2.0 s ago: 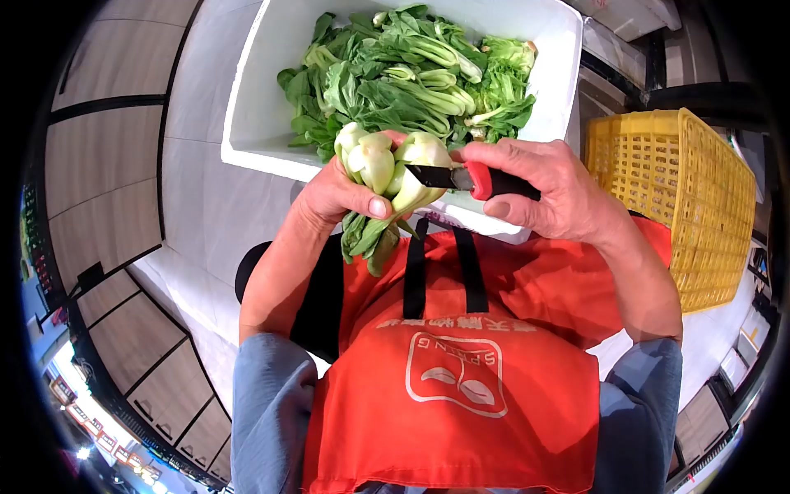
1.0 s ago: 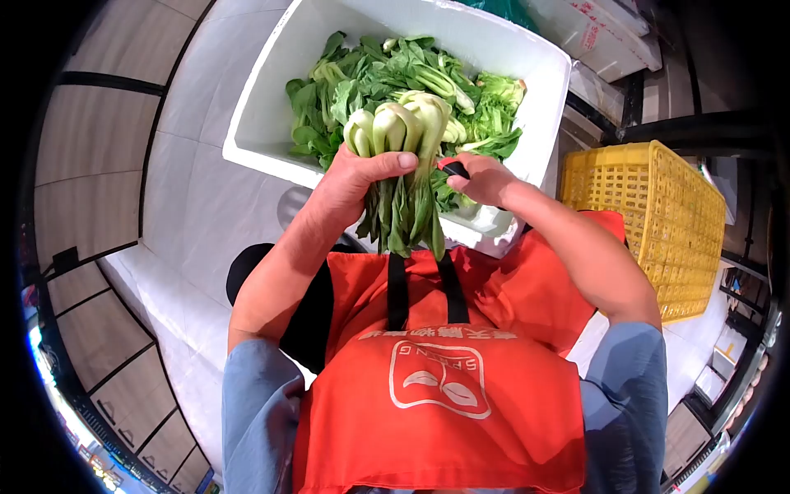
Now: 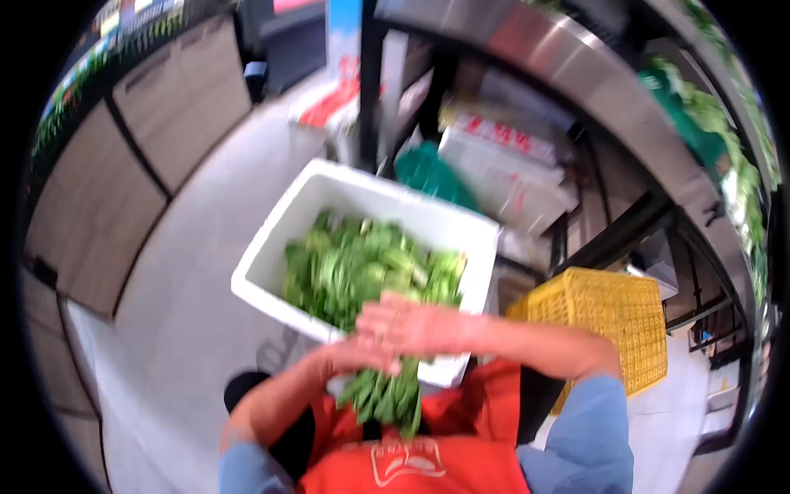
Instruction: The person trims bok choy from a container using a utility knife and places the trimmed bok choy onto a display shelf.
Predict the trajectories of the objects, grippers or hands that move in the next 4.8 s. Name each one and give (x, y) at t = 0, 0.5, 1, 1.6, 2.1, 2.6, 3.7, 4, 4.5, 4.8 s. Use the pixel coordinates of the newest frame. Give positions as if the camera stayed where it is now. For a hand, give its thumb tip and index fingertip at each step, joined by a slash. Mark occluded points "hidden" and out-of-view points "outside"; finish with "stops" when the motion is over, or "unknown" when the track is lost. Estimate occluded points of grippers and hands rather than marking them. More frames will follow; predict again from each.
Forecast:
red and black utility knife: (417, 332) (417, 332) (417, 332) (417, 332) (417, 332) (417, 332) (455, 273) (460, 262) (451, 269) (440, 251)
bunch of bok choy: (386, 377) (503, 210) (615, 1) (569, 6) hidden hidden hidden hidden hidden hidden
left hand: (400, 370)/(409, 344) (381, 302)/(384, 301) (397, 334)/(383, 330) (393, 331)/(387, 326) (393, 329)/(380, 324) (392, 327)/(380, 324) (394, 395)/(399, 391) (351, 414)/(343, 411) (392, 412)/(393, 412) (388, 386)/(390, 386)
right hand: (403, 343)/(363, 341) (539, 281)/(538, 214) (599, 10)/(606, 18) (555, 23)/(572, 35) outside (448, 304)/(450, 305) (456, 300)/(453, 298) (457, 285)/(454, 281) (454, 291)/(452, 286) (443, 272)/(442, 267)

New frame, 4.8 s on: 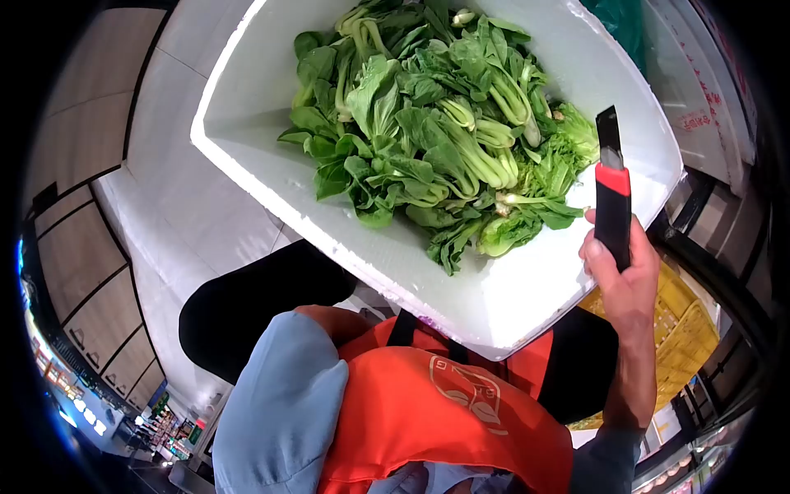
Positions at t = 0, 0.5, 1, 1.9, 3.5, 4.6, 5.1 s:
red and black utility knife: (612, 198) (580, 118) (667, 177) (689, 332) (709, 297) hidden (663, 341)
bunch of bok choy: hidden hidden hidden hidden (525, 108) hidden (312, 443)
yellow plastic crate: (667, 340) (667, 340) (667, 340) (661, 383) (676, 359) stops
left hand: (406, 344)/(411, 333) (457, 325)/(460, 311) (373, 342)/(367, 326) (427, 335)/(415, 325) (522, 119)/(527, 116) (529, 105)/(527, 97) (158, 464)/(322, 373)
right hand: (591, 243)/(593, 219) (561, 182)/(558, 153) (666, 245)/(682, 201) (678, 338)/(689, 335) (730, 294)/(690, 290) (714, 300)/(649, 275) (639, 366)/(653, 335)

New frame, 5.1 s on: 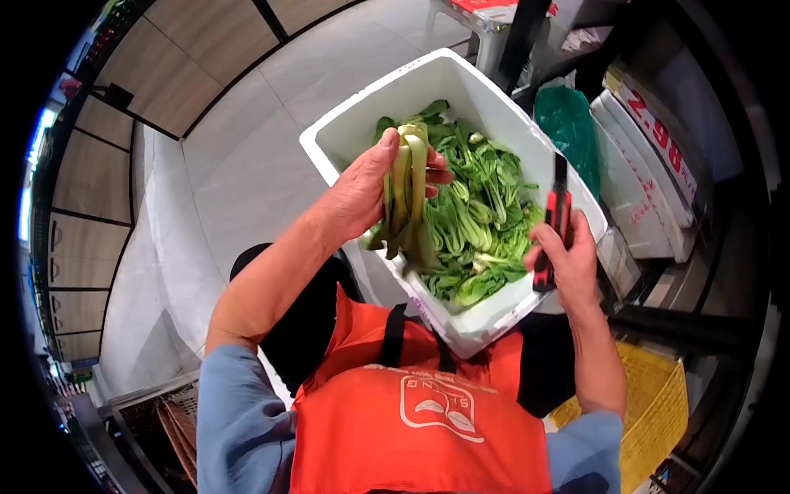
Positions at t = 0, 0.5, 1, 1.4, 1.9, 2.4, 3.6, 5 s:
red and black utility knife: (554, 225) (504, 234) (493, 230) (525, 224) (574, 209) (574, 208) (496, 218) (491, 249)
bunch of bok choy: (405, 195) (443, 241) (454, 241) (457, 237) (473, 218) (495, 213) (465, 205) (441, 210)
left hand: (395, 130)/(437, 151) (478, 226)/(466, 221) (487, 233)/(474, 228) (484, 231)/(478, 220) (479, 227)/(490, 226) (508, 227)/(504, 204) (481, 223)/(478, 182) (461, 205)/(466, 183)
right hand: (540, 226)/(550, 227) (512, 254)/(518, 223) (515, 247)/(516, 220) (534, 236)/(541, 233) (580, 230)/(581, 232) (581, 228)/(582, 226) (522, 243)/(530, 209) (498, 259)/(503, 247)

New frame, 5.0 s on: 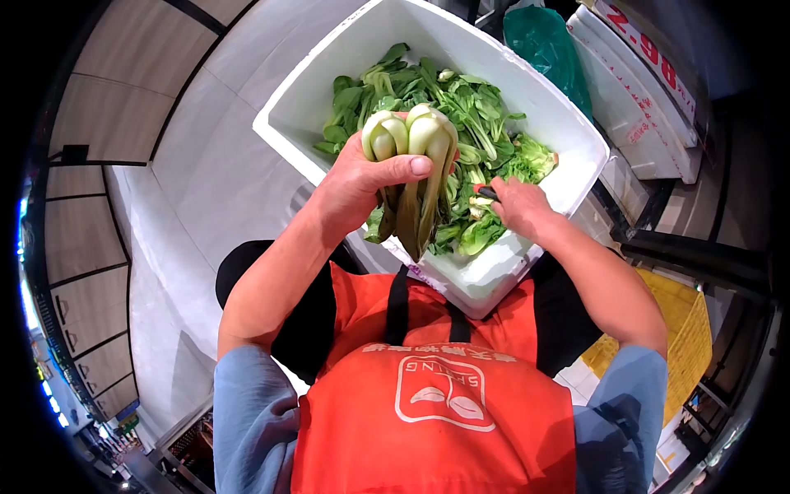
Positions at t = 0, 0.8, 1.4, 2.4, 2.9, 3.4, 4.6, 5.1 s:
red and black utility knife: (485, 191) (482, 196) (480, 199) (480, 199) (480, 199) (465, 199) (486, 206) (604, 167)
bunch of bok choy: (409, 173) (406, 295) hidden hidden hidden hidden hidden hidden
left hand: (429, 163)/(434, 131) (426, 277)/(463, 231) (399, 136)/(425, 144) (384, 124)/(399, 136) (394, 146)/(403, 151) (348, 151)/(358, 153) (475, 185)/(482, 189) (472, 159)/(478, 152)
right hand: (495, 204)/(497, 189) (444, 274)/(374, 253) unknown

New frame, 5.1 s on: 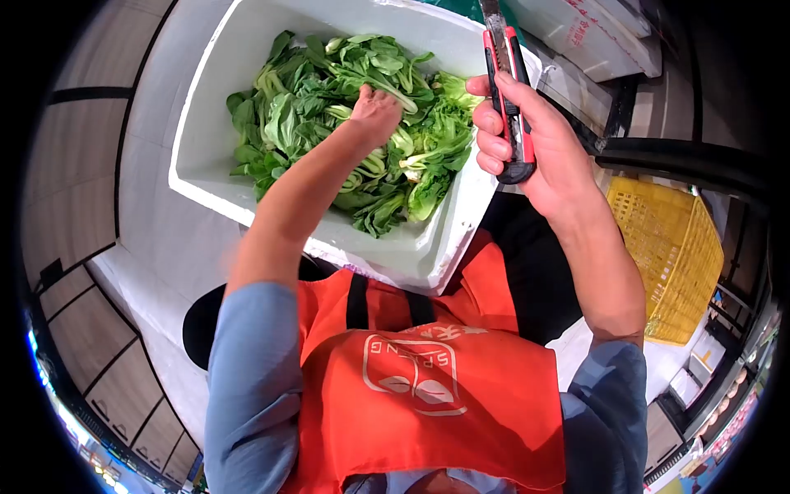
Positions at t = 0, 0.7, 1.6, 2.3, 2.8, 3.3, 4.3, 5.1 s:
red and black utility knife: (506, 93) (385, 143) (387, 154) (394, 155) (388, 160) (411, 123) (392, 132) (438, 105)
bunch of bok choy: (362, 114) (294, 203) (328, 155) (335, 166) (330, 174) (287, 175) (340, 255) (333, 189)
left hand: (384, 124)/(389, 113) (312, 169)/(310, 142) (349, 152)/(326, 127) (368, 161)/(335, 147) (356, 166)/(327, 153) (317, 159)/(309, 144) (323, 258)/(371, 219) (356, 189)/(353, 158)
right hand: (505, 77)/(477, 94) (399, 173)/(414, 144) (402, 186)/(424, 160) (402, 182)/(427, 170) (400, 190)/(426, 175) (422, 142)/(443, 144) (402, 166)/(427, 159) (440, 129)/(449, 130)

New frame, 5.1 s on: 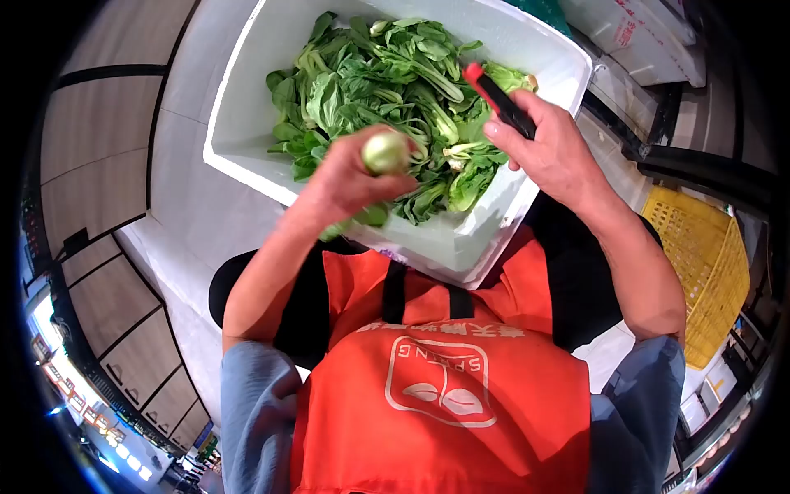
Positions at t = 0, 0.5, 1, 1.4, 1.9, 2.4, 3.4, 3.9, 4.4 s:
red and black utility knife: (491, 94) (543, 50) (541, 40) (460, 96) (427, 135) (444, 132) (484, 72) (476, 59) (446, 70)
bunch of bok choy: (377, 173) (415, 76) (414, 73) (327, 176) (342, 177) (342, 189) (384, 139) (379, 139) (364, 165)
left hand: (401, 174)/(400, 142) (442, 92)/(454, 90) (444, 87)/(442, 64) (350, 156)/(342, 80) (372, 159)/(358, 118) (375, 179)/(375, 132) (412, 151)/(422, 147) (392, 140)/(379, 104) (384, 171)/(349, 115)
right hand: (493, 119)/(502, 122) (539, 87)/(548, 86) (529, 81)/(541, 83) (451, 147)/(471, 116) (439, 178)/(466, 134) (452, 153)/(479, 136) (493, 96)/(510, 113) (485, 88)/(497, 108) (393, 132)/(417, 102)

